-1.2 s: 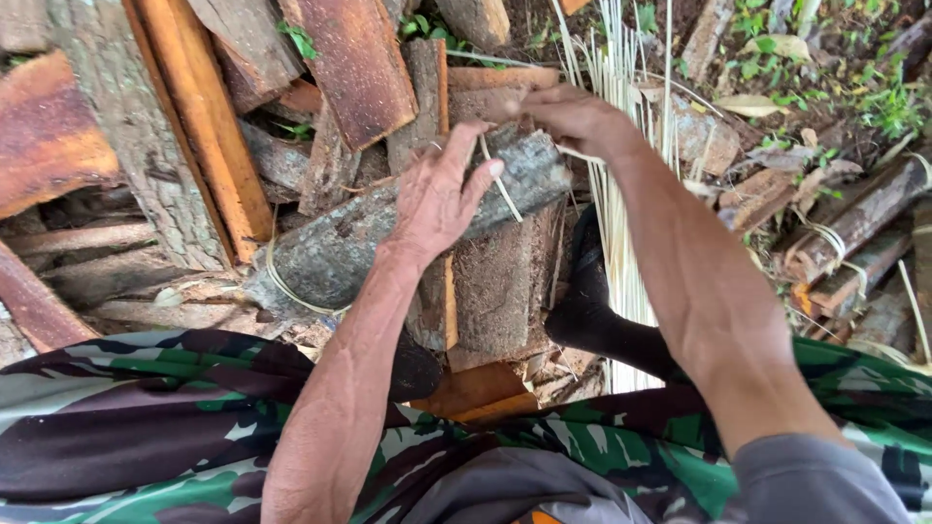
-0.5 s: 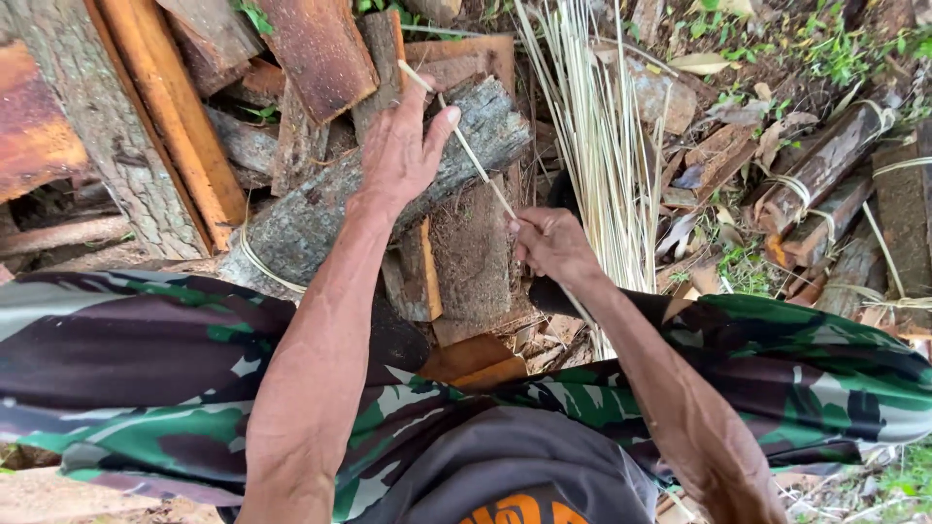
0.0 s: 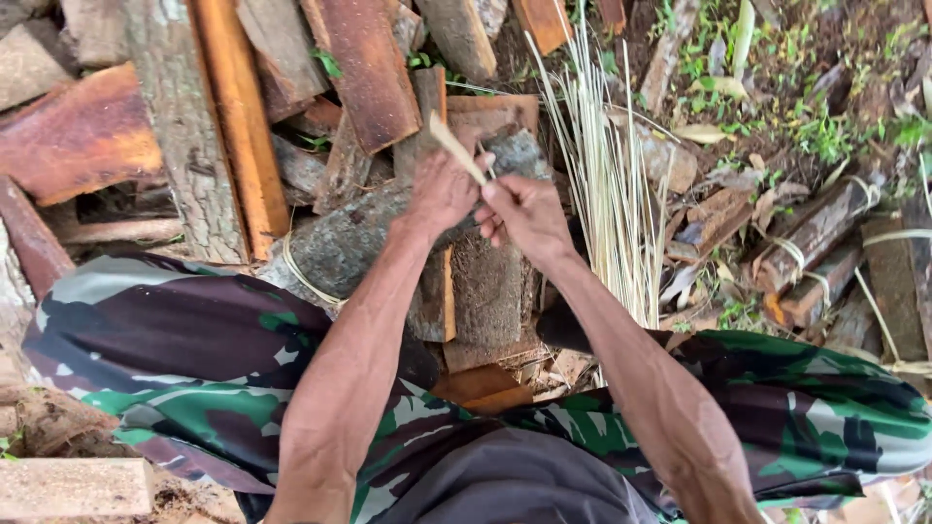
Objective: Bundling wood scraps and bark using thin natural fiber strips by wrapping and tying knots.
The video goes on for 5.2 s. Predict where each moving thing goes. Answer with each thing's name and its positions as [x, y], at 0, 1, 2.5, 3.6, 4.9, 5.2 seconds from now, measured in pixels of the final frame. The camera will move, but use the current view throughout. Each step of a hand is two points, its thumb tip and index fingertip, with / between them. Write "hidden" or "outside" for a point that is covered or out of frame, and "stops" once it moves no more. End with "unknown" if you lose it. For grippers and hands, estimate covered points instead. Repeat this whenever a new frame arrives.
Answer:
grey bark bundle: [400, 221] [387, 231] [422, 226] [392, 225] [385, 223] [393, 226]
left hand: [489, 163]/[486, 149] [470, 135]/[471, 136] [444, 90]/[454, 83] [473, 164]/[471, 142] [481, 174]/[478, 146] [483, 161]/[484, 149]
right hand: [489, 185]/[478, 195] [492, 183]/[473, 195] [477, 252]/[484, 264] [479, 246]/[490, 243] [482, 202]/[495, 215] [523, 113]/[510, 103]

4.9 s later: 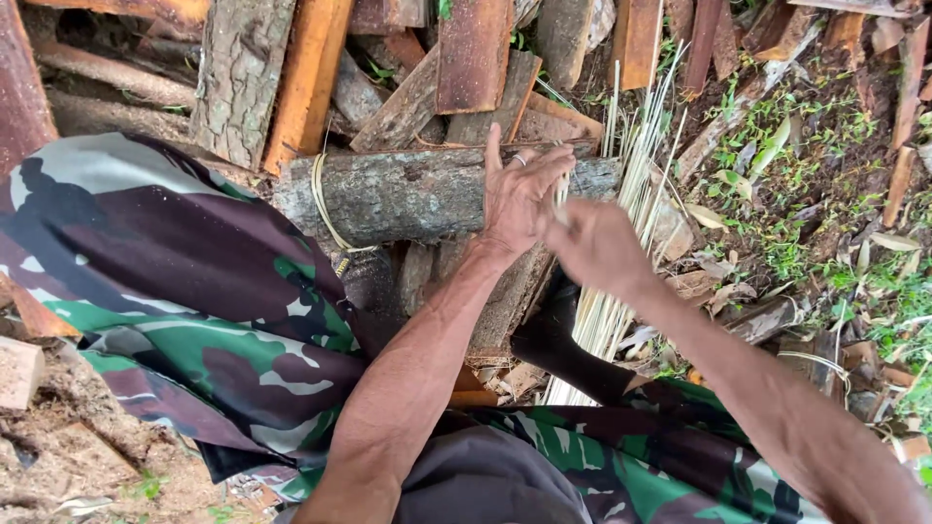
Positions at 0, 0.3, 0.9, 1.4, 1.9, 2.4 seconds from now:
left hand: [571, 190]/[571, 158] [567, 174]/[573, 163] [561, 177]/[564, 174] [562, 182]/[564, 180] stops
right hand: [560, 218]/[565, 235] [638, 150]/[635, 135] [576, 194]/[568, 203] [640, 209]/[632, 200] [592, 152]/[606, 169] [630, 227]/[631, 227]

